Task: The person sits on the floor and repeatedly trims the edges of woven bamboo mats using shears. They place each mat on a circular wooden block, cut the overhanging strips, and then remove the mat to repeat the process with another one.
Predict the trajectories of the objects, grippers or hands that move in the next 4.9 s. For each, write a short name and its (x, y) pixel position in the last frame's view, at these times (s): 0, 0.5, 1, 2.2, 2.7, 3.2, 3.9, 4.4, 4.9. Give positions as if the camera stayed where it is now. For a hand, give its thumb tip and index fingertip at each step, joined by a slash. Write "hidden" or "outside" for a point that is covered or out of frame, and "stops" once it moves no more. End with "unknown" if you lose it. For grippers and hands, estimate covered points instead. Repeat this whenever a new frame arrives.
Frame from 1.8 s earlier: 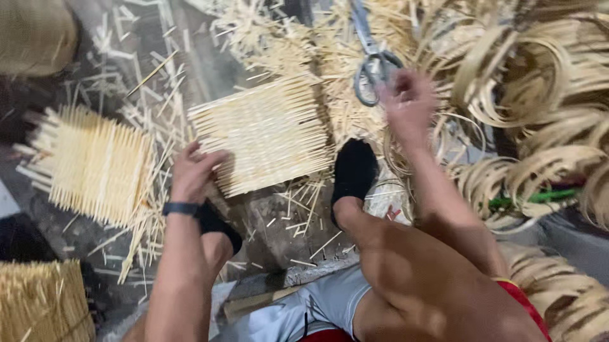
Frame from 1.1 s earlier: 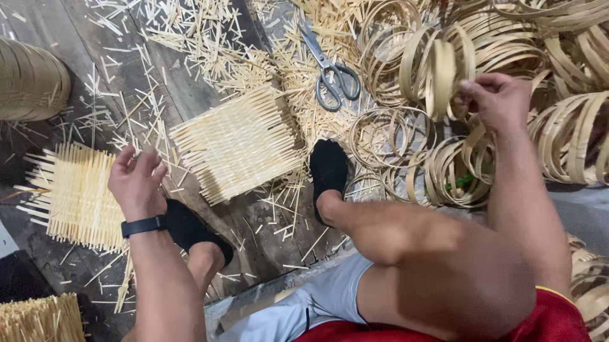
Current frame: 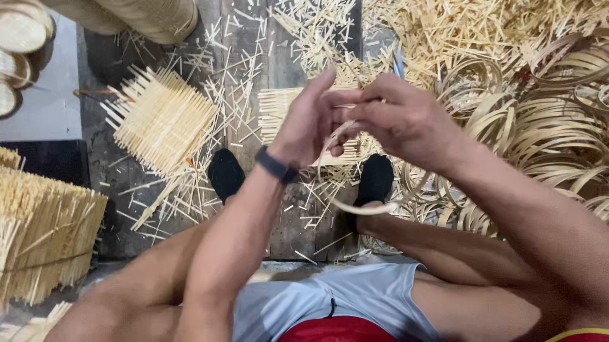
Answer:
woven bamboo mat: (303, 126) (303, 126) (303, 126) (303, 126) (303, 126) (303, 126) (303, 126) (312, 114) (310, 113)
bamboo strip ring: (360, 167) (345, 145) (334, 110) (327, 109) (309, 120) (312, 118) (312, 121) (314, 121) (311, 116)
left hand: (328, 72)/(365, 108) (313, 72)/(336, 102) (289, 68)/(287, 90) (296, 80)/(297, 100) (278, 119)/(275, 108) (279, 117)/(277, 111) (280, 119)/(275, 115) (308, 91)/(309, 85) (309, 87)/(309, 92)
right hand: (350, 119)/(356, 112) (333, 95)/(338, 80) (382, 63)/(390, 98) (368, 92)/(367, 93) (337, 109)/(341, 100) (341, 109)/(345, 105) (343, 116)/(346, 114) (302, 162)/(300, 124) (311, 89)/(316, 74)

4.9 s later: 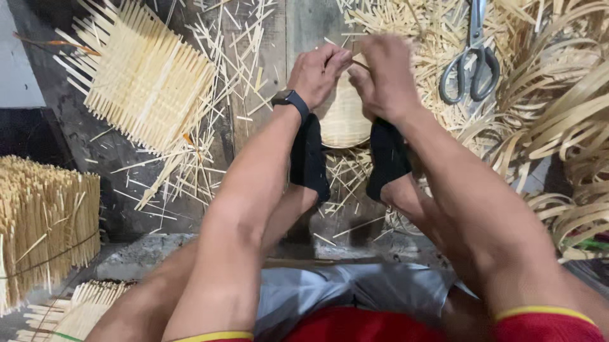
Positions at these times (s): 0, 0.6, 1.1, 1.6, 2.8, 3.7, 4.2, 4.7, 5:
woven bamboo mat: (344, 105) (353, 107) (349, 108) (354, 99) (365, 106) (360, 106) (353, 99) (361, 101) (360, 103)
large metal shears: (474, 46) (474, 46) (460, 53) (483, 86) (402, 89) (405, 89) (400, 83) (405, 92) (406, 92)
round wooden block: hidden hidden (338, 104) (345, 99) (358, 108) (353, 106) (346, 100) (354, 102) (353, 104)
left hand: (344, 54)/(342, 57) (359, 85)/(350, 65) (324, 131)/(316, 119) (363, 121)/(364, 84) (362, 138)/(360, 82) (352, 130)/(359, 80) (354, 133)/(355, 77) (362, 130)/(348, 75) (353, 134)/(355, 76)
right hand: (349, 69)/(359, 43) (490, 27)/(491, 51) (438, 98)/(464, 82) (449, 107)/(451, 115) (413, 107)/(433, 91) (420, 102)/(433, 92) (414, 100)/(429, 90) (407, 115)/(432, 94) (415, 107)/(433, 98)

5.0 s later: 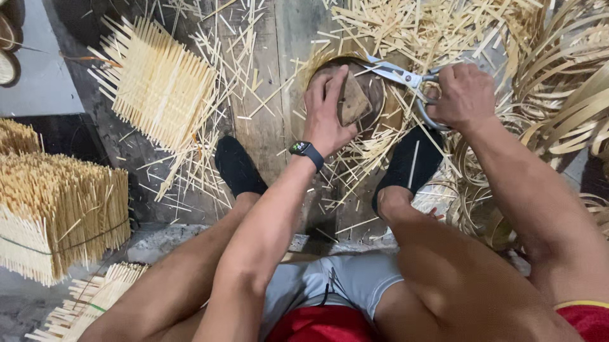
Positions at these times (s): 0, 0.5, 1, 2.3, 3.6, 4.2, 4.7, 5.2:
woven bamboo mat: (346, 97) (347, 95) (349, 97) (363, 102) (347, 94) (326, 98) outside hidden
bamboo strip ring: hidden hidden hidden (363, 102) (347, 94) (326, 98) outside hidden
large metal shears: (413, 81) (408, 80) (412, 76) (497, 27) stops
round wooden block: (347, 97) (348, 95) (349, 97) (362, 108) (350, 100) (392, 105) (430, 99) (340, 99)
left hand: (352, 127)/(345, 68) (364, 119)/(334, 72) (353, 127)/(361, 74) (354, 70)/(350, 66) (323, 116)/(320, 104) (291, 76)/(299, 76) (263, 28)/(254, 24) (316, 84)/(310, 78)
right hand: (429, 96)/(451, 85) (428, 99)/(451, 84) (436, 92)/(454, 75) (384, 92)/(393, 92) (387, 112)/(390, 107) (406, 125)/(411, 89) (455, 113)/(451, 82) (373, 104)/(373, 93)

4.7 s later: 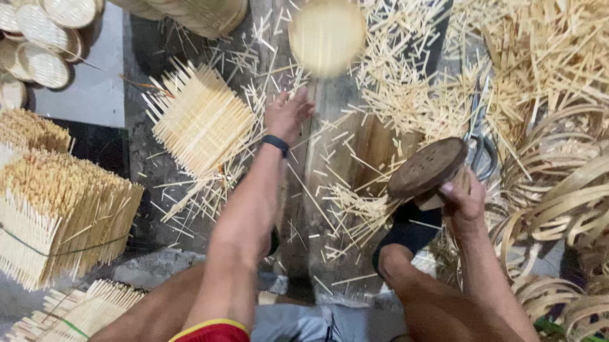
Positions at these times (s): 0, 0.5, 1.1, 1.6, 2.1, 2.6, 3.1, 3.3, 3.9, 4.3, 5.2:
woven bamboo mat: (202, 120) (202, 120) (203, 107) (184, 92) (363, 161) (360, 155) (374, 163) stops
bamboo strip ring: hidden hidden hidden hidden hidden hidden outside outside (552, 229) (431, 196) (452, 245)
round wooden block: (430, 171) (352, 159) (353, 154) (353, 154) hidden hidden hidden hidden hidden hidden hidden
left hand: (300, 91)/(293, 87) (333, 143)/(326, 137) (226, 148)/(203, 123) (184, 112)/(186, 118) (335, 204)/(353, 189) (318, 157)/(317, 148) (276, 129)/(262, 117) (288, 113)/(275, 100) (467, 166)/(493, 150) (449, 213)/(450, 195) (397, 148)/(423, 183)
right hand: (449, 186)/(446, 162) (381, 167)/(380, 159) (394, 170)/(388, 174) (403, 170)/(395, 173) (390, 165)/(392, 158) (387, 161)/(392, 152) outside outside outside (466, 214)/(467, 186) (448, 200)/(483, 156)

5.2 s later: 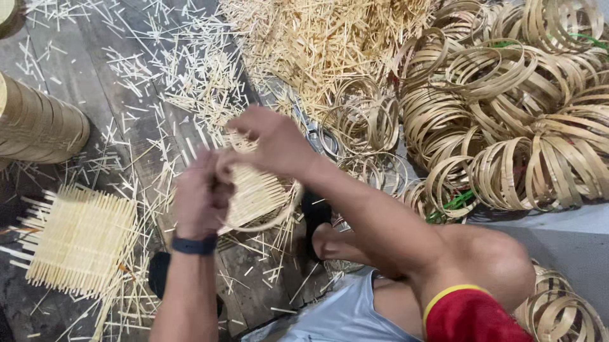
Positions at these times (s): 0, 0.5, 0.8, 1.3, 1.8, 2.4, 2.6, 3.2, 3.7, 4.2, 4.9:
woven bamboo mat: (249, 190) (249, 190) (249, 190) (249, 190) (249, 190) (249, 190) (249, 190) (231, 180) (228, 194) (229, 173) (234, 187)
bamboo strip ring: (257, 188) (241, 178) (232, 182) (224, 193) (227, 192) (232, 193) (232, 195) (234, 185) (230, 194) (230, 173) hidden
left hand: (180, 148)/(217, 162) (186, 153)/(190, 173) (173, 158)/(180, 177) (193, 203)/(189, 200) (198, 205)/(192, 203) (205, 207)/(199, 203) (205, 207)/(199, 206) (214, 167)/(216, 164) (217, 165)/(217, 174) (228, 183)/(219, 178) (253, 192)/(212, 177)
right hand: (222, 158)/(231, 130) (260, 126)/(284, 146) (253, 127)/(261, 146) (247, 176)/(249, 171) (251, 177)/(253, 172) (255, 177)/(257, 174) (251, 178)/(252, 173) (225, 230)/(211, 201) (222, 164)/(234, 173) (316, 131)/(329, 129) (335, 141)/(336, 135)

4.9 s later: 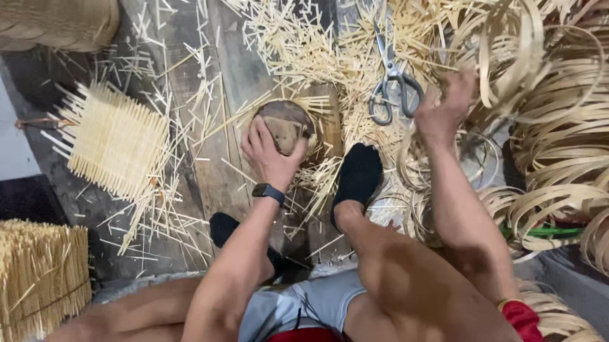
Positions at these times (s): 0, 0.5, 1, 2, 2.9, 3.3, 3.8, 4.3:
woven bamboo mat: (282, 135) (282, 123) (282, 123) (281, 111) (285, 113) (295, 119) (296, 121) (281, 122)
large metal shears: (391, 72) (391, 72) (391, 72) (389, 73) (376, 124) (348, 108) (363, 102) (350, 107)
round wooden block: (283, 131) (281, 121) (281, 121) (282, 110) (285, 112) (296, 118) (296, 121) (283, 124)
curled bamboo strip: (495, 59) (545, 134) (501, 154) hidden hidden hidden hidden hidden
left hand: (303, 143)/(258, 116) (306, 137)/(255, 109) (304, 134)/(255, 106) (302, 134)/(261, 97) (306, 136)/(280, 99) (313, 139)/(293, 104) (299, 147)/(290, 104) (310, 136)/(261, 103)
right hand: (435, 90)/(440, 81) (567, 98)/(551, 94) (525, 165)/(532, 179) (376, 116)/(404, 92) (366, 139)/(379, 137) (367, 125)/(379, 110) (373, 119)/(391, 115) (364, 119)/(381, 106)

